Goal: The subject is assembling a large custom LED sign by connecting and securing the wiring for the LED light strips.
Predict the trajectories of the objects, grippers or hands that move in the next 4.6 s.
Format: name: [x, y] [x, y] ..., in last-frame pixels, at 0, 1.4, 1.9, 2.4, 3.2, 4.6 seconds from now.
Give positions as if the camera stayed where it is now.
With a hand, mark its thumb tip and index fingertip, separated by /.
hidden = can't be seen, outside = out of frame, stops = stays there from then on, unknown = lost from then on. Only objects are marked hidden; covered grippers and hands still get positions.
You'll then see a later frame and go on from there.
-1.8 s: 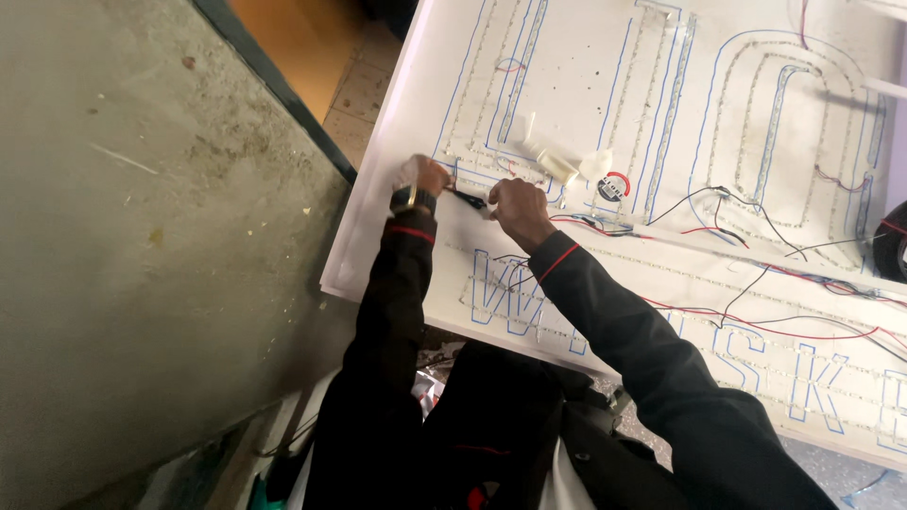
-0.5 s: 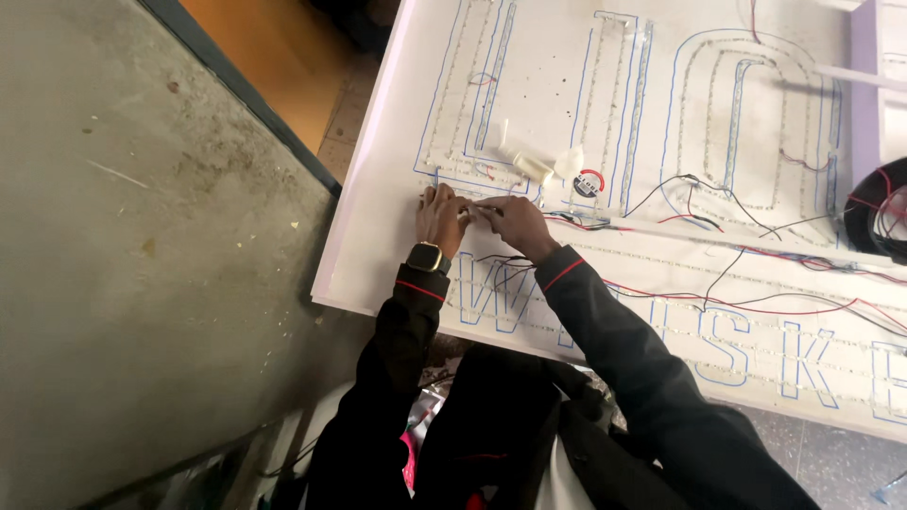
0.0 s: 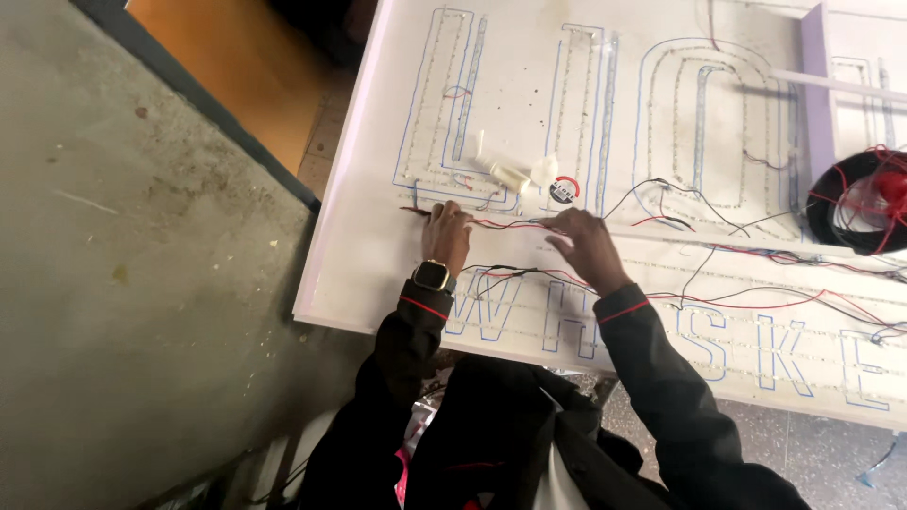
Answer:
red and black wire harness: [531, 224] [588, 239] [584, 242] [582, 240] [601, 233] [596, 221]
long white plastic strip: [716, 245] [716, 245] [716, 245] [716, 245] [733, 266] [775, 274]
left hand: [470, 230]/[470, 221] [554, 235]/[548, 224] [550, 242]/[552, 242] [560, 258]/[546, 234] [580, 236]/[574, 237] [578, 231]/[566, 229]
right hand: [549, 238]/[545, 225] [612, 238]/[611, 235] [614, 258]/[613, 251] [605, 253]/[606, 248] [662, 257]/[667, 238] [742, 368]/[722, 373]

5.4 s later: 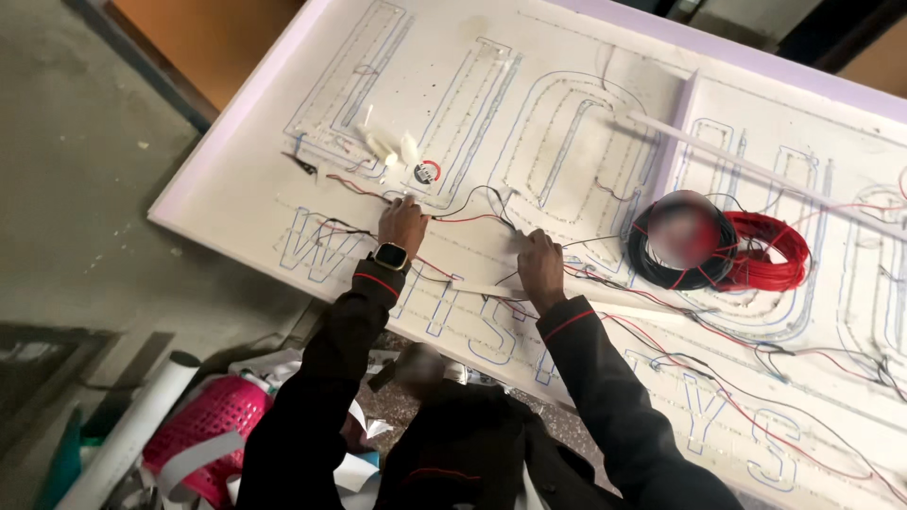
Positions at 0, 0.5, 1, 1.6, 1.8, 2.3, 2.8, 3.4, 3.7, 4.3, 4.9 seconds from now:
red and black wire harness: [461, 218] [486, 211] [484, 212] [484, 211] [483, 211] [483, 211] [477, 215] [455, 218] stops
left hand: [429, 218]/[418, 218] [474, 220]/[462, 207] [471, 216]/[460, 218] [475, 214]/[463, 200] [476, 213]/[460, 200] [463, 220]/[465, 196] [462, 232]/[462, 220] [433, 223]/[436, 224] [442, 225]/[435, 229] [434, 227]/[437, 223] [441, 225]/[441, 222]
right hand: [523, 256]/[525, 252] [517, 241]/[521, 235] [511, 237]/[516, 237] [519, 230]/[520, 224] [531, 242]/[527, 234] [505, 220]/[510, 195] [478, 219]/[488, 195] [481, 211]/[477, 193] [474, 211]/[478, 199] [470, 216]/[476, 208] [470, 218]/[475, 214]

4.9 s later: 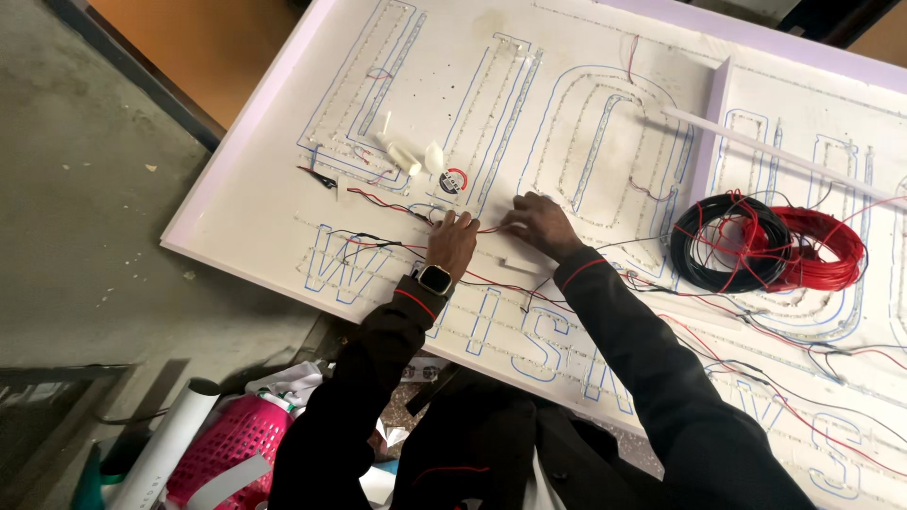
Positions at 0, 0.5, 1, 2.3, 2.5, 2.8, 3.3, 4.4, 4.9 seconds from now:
red and black wire harness: [490, 229] [484, 231] [484, 227] [447, 224] [444, 223] [442, 224] [442, 222] [450, 228] [452, 227]
left hand: [474, 237]/[474, 234] [465, 254]/[469, 239] [470, 272]/[463, 239] [422, 222]/[419, 219] [418, 222]/[418, 220] [419, 209]/[414, 210] [425, 223]/[415, 211] [429, 227]/[426, 231] [432, 224]/[427, 228]
right hand: [506, 229]/[511, 224] [497, 224]/[505, 221] [477, 245]/[469, 242] [432, 229]/[431, 227] [436, 231]/[432, 229] [437, 233]/[438, 232] [437, 231]/[432, 229] [452, 232]/[464, 240] [448, 232]/[468, 238]

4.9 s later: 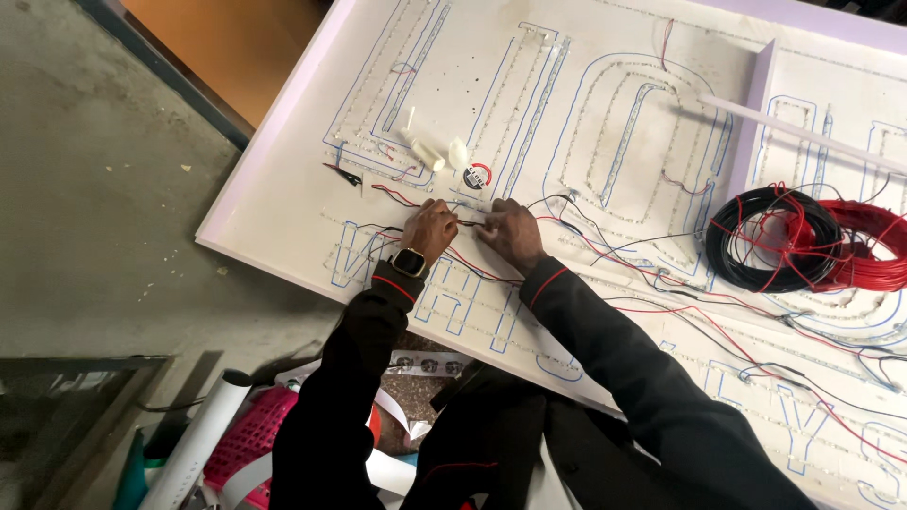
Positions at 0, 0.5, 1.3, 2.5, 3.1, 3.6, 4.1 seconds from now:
red and black wire harness: [476, 224] [473, 223] [479, 224] [492, 226] [503, 222] [514, 222] [513, 215]
long white plastic strip: [641, 290] [641, 290] [641, 290] [641, 290] [641, 290] [659, 292] [661, 291]
left hand: [456, 221]/[451, 225] [455, 224]/[452, 226] [464, 223]/[452, 217] [456, 219]/[456, 215] [494, 228]/[497, 230] [492, 225]/[496, 224] [544, 277]/[541, 272]
right hand: [473, 229]/[493, 235] [473, 229]/[484, 228] [487, 230]/[493, 233] [503, 233]/[508, 228] [508, 232]/[512, 228] [584, 282]/[586, 270] [563, 280]/[560, 267]

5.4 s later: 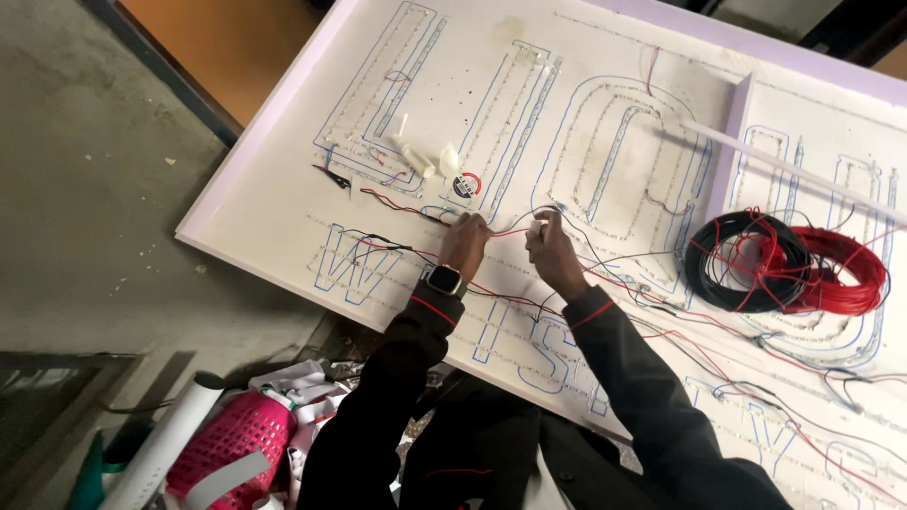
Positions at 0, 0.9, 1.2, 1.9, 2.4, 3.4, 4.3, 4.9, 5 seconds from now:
glue bottle with long thin nozzle: [417, 160] [417, 160] [411, 156] [505, 236] [514, 263] [609, 205] [645, 228] [629, 221] [629, 221]
small white plastic pouch: [449, 160] [449, 160] [449, 160] [449, 160] [449, 160] [449, 160] [449, 160] [467, 152] [493, 161]
small white plastic piece: [537, 227] [474, 215] [403, 198] [444, 197] [481, 219] [452, 208] [437, 202] [440, 200] [460, 204]
left hand: [488, 233]/[490, 232] [470, 213]/[472, 225] [393, 196]/[411, 188] [427, 196]/[435, 188] [470, 216]/[486, 211] [458, 205]/[446, 204] [442, 198]/[435, 194] [440, 206]/[436, 199] [459, 215]/[456, 205]
right hand: [527, 232]/[530, 219] [472, 226]/[477, 208] [401, 166]/[403, 160] [510, 210]/[497, 220] [511, 236]/[509, 272] [595, 221]/[610, 205] [605, 228]/[645, 221] [452, 161]/[465, 158] [482, 159]/[491, 169]

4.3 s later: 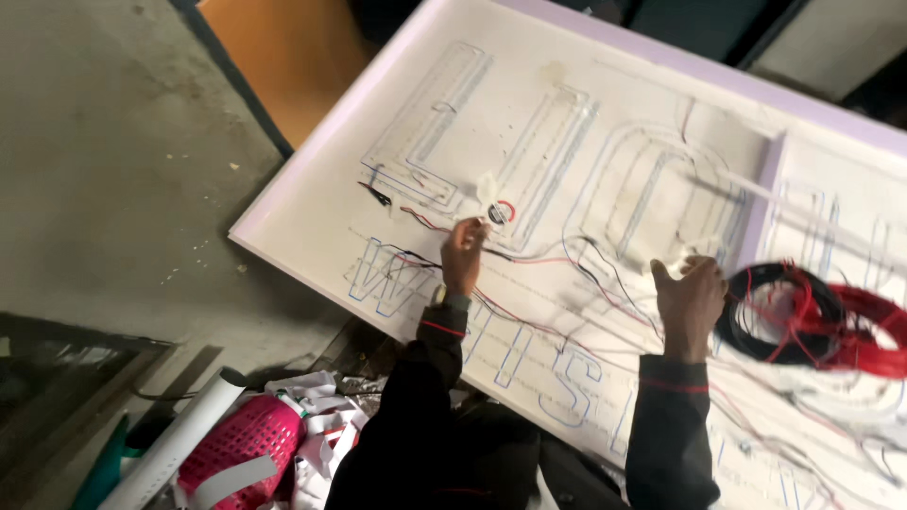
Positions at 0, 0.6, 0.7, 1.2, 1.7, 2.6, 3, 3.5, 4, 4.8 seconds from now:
small white plastic pouch: [486, 188] [509, 181] [533, 192] [572, 230] [572, 242] [574, 258] [569, 260] [566, 264] [593, 283] [596, 292]
small white plastic piece: [479, 225] [483, 223] [501, 229] [523, 269] [524, 271] [524, 270] [524, 271] [523, 270] [516, 268] [516, 260]
left hand: [485, 221]/[478, 217] [483, 228]/[479, 222] [500, 239]/[497, 229] [522, 279]/[525, 272] [524, 280]/[532, 267] [523, 277]/[527, 273] [525, 276]/[526, 275] [524, 275]/[526, 272] [515, 269]/[516, 263] [511, 256]/[514, 256]
right hand: [643, 265]/[683, 263] [496, 188]/[508, 186] [526, 188]/[532, 198] [562, 237]/[571, 244] [570, 239]/[575, 238] [574, 254]/[580, 259] [562, 261]/[573, 263] [566, 262]/[574, 264] [593, 287]/[609, 268] [526, 268]/[527, 266]

